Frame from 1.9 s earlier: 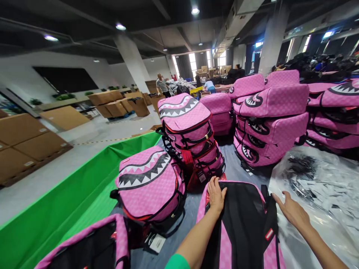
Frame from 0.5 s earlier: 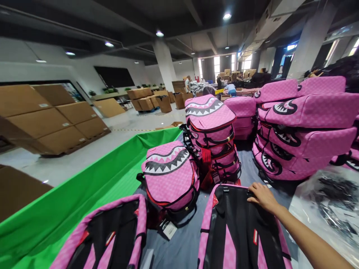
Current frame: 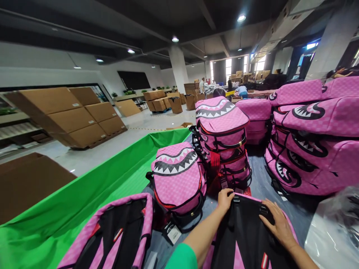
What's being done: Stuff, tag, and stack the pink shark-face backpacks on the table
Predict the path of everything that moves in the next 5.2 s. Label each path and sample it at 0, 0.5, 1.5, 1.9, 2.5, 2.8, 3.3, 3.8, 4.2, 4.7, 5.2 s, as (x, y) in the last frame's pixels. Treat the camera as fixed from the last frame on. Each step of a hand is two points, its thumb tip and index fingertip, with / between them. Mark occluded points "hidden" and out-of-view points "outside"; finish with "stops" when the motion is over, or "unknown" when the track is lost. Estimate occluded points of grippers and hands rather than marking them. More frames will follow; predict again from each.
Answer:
pink shark-face backpack: (250, 239) (248, 260) (246, 252) (249, 254) outside outside outside (251, 266) outside (209, 268) (154, 260)
left hand: (232, 192)/(234, 190) (230, 215)/(235, 209) (255, 229)/(241, 204) (245, 220)/(232, 202) outside outside outside/(244, 252) outside/(243, 253) outside/(245, 262) unknown
right hand: (260, 213)/(260, 201) (262, 230)/(257, 218) (264, 216)/(258, 207) (267, 212)/(263, 207) (245, 268)/(240, 249) outside/(236, 262) outside outside/(254, 253) outside/(249, 258) unknown

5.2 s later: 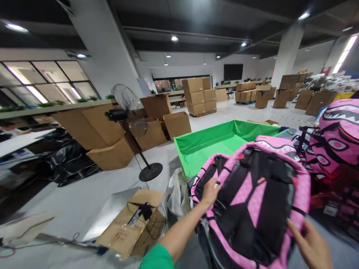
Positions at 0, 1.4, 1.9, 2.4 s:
pink shark-face backpack: (258, 205) (212, 177) stops
pink shark-face backpack: (276, 145) (343, 268) outside outside
left hand: (219, 186)/(221, 181) (290, 265)/(285, 246) unknown

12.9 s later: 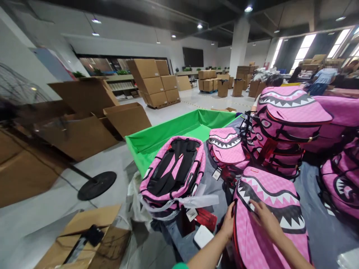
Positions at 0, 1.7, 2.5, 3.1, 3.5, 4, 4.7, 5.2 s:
pink shark-face backpack: (270, 220) (279, 235) (286, 261) (285, 264) (272, 242) (292, 246) outside outside
left hand: (243, 210)/(240, 200) outside (249, 264)/(250, 246) (246, 268)/(244, 268) outside outside outside unknown
right hand: (254, 210)/(248, 201) outside outside outside outside outside outside outside

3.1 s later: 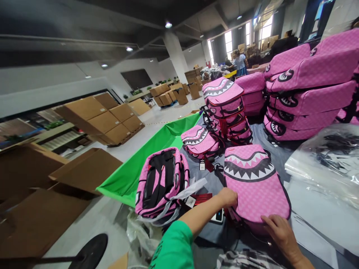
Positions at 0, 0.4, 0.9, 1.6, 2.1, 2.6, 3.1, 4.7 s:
pink shark-face backpack: (255, 187) (248, 182) (253, 174) (249, 169) (252, 171) (242, 175) (249, 171) (249, 171)
white paper sheet: (325, 213) (325, 213) (325, 213) (325, 213) (325, 213) (325, 213) (325, 213) (254, 177)
left hand: (235, 204)/(234, 205) (257, 239)/(256, 240) (287, 202)/(287, 214) (245, 126)/(252, 130) (265, 140)/(256, 147) (245, 132)/(238, 139) (232, 140)/(228, 132) (224, 160)/(227, 160)
right hand: (265, 220)/(259, 215) (282, 227)/(279, 220) (286, 199)/(280, 192) (248, 149)/(260, 159) (235, 176)/(246, 186) (252, 146)/(248, 142) (298, 222)/(297, 220) (265, 153)/(263, 154)

